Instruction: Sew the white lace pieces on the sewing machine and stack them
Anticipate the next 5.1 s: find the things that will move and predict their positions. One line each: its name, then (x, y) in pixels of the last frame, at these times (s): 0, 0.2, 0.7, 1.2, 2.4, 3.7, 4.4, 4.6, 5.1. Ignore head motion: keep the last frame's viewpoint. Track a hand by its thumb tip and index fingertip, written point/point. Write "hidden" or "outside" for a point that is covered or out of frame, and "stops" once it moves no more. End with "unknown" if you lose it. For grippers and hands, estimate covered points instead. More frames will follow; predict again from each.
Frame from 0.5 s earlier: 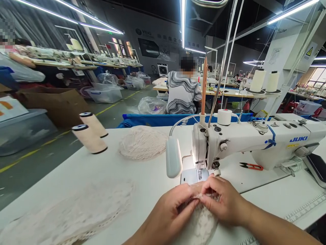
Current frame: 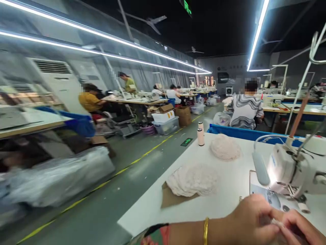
white lace piece: (279, 230) (275, 233) (266, 239) (274, 236) (273, 223) (268, 200) (266, 196) stops

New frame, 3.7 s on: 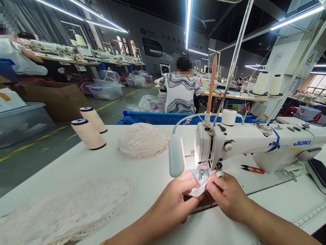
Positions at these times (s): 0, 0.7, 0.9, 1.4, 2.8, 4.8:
white lace piece: (199, 188) (198, 184) (199, 182) (198, 182) (198, 177) (201, 193)
left hand: (198, 194)/(195, 207) (192, 196)/(198, 210) (192, 193)/(198, 205) (200, 186)/(197, 200) (189, 190)/(200, 193) (194, 200)/(186, 204)
right hand: (208, 184)/(207, 194) (205, 196)/(212, 202) (207, 189)/(210, 197) (208, 185)/(203, 190) (211, 191)/(205, 195) (216, 182)/(206, 187)

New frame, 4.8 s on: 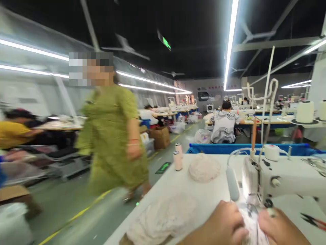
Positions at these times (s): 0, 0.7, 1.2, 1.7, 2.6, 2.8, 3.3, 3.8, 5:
white lace piece: (253, 228) (258, 235) (256, 230) (254, 221) (245, 203) (243, 196) (241, 195) (238, 210) (248, 237)
left hand: (246, 233)/(240, 235) (247, 232)/(255, 236) (244, 223)/(254, 228) (247, 228)/(256, 235) (243, 219)/(252, 225) (243, 215)/(251, 220) (241, 215)/(244, 203) (234, 205)/(235, 214) (249, 228)/(236, 224)
right hand: (269, 219)/(259, 223) (269, 242)/outside (267, 236)/(260, 237) (267, 234)/(258, 234) (268, 230)/(255, 224) (266, 225)/(252, 215) (266, 221)/(255, 217) outside/(236, 226) outside/(242, 209)

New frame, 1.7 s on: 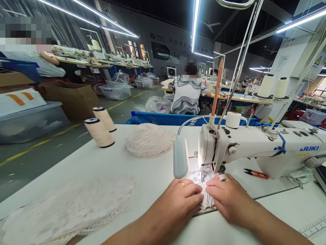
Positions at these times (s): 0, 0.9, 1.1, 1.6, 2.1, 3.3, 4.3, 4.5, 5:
white lace piece: (204, 191) (198, 176) (197, 170) (195, 169) (189, 186) (194, 212) (193, 214) (196, 220) (198, 218)
left hand: (196, 200)/(205, 202) (193, 191)/(203, 194) (194, 188)/(202, 189) (192, 188)/(197, 175) (184, 182)/(185, 190) (196, 204)/(183, 203) (205, 227)/(202, 224) (208, 219)/(203, 218) (210, 212)/(202, 228)
right hand: (215, 197)/(207, 200) (216, 193)/(206, 192) (215, 190)/(204, 185) (215, 187)/(206, 186) (194, 216)/(183, 203) (193, 228)/(193, 184) (195, 219)/(202, 192) (193, 230)/(198, 195) (204, 215)/(200, 205)

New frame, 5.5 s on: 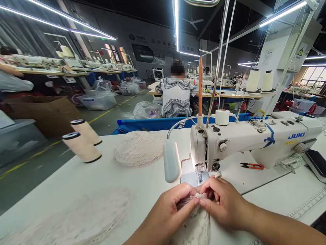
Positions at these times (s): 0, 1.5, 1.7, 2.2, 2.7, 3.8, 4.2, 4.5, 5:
white lace piece: (195, 221) (197, 219) (198, 217) (194, 214) (193, 213) (196, 188) (196, 186) (196, 186) (195, 181)
left hand: (200, 197)/(196, 209) (193, 191)/(199, 199) (195, 194)/(200, 198) (191, 189)/(200, 192) (192, 188)/(200, 190) (192, 193)/(198, 196) (190, 191)/(197, 199) (189, 203)/(200, 212) (190, 196)/(201, 199)
right hand: (200, 206)/(203, 198) (206, 190)/(207, 198) (209, 191)/(209, 199) (212, 192)/(209, 197) (213, 191)/(209, 196) (206, 184)/(204, 192) (206, 186)/(206, 194) (207, 198)/(208, 204) (210, 193)/(208, 199)

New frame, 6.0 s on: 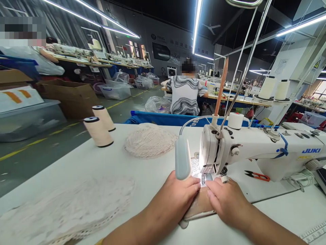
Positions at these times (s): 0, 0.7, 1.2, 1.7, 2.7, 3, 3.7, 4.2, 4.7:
white lace piece: (196, 171) (199, 207) (212, 194) (208, 194) (207, 183) (205, 177) (185, 154) (169, 136) (149, 142)
left hand: (194, 187)/(203, 193) (190, 186)/(190, 196) (195, 203)/(201, 209) (196, 199)/(200, 209) (195, 195)/(204, 200) (196, 188)/(201, 197) unknown
right hand: (212, 191)/(210, 196) (214, 187)/(217, 194) (224, 188)/(217, 192) (215, 200)/(208, 204) (215, 198)/(206, 202) (217, 193)/(209, 195) (217, 191)/(204, 189) stops

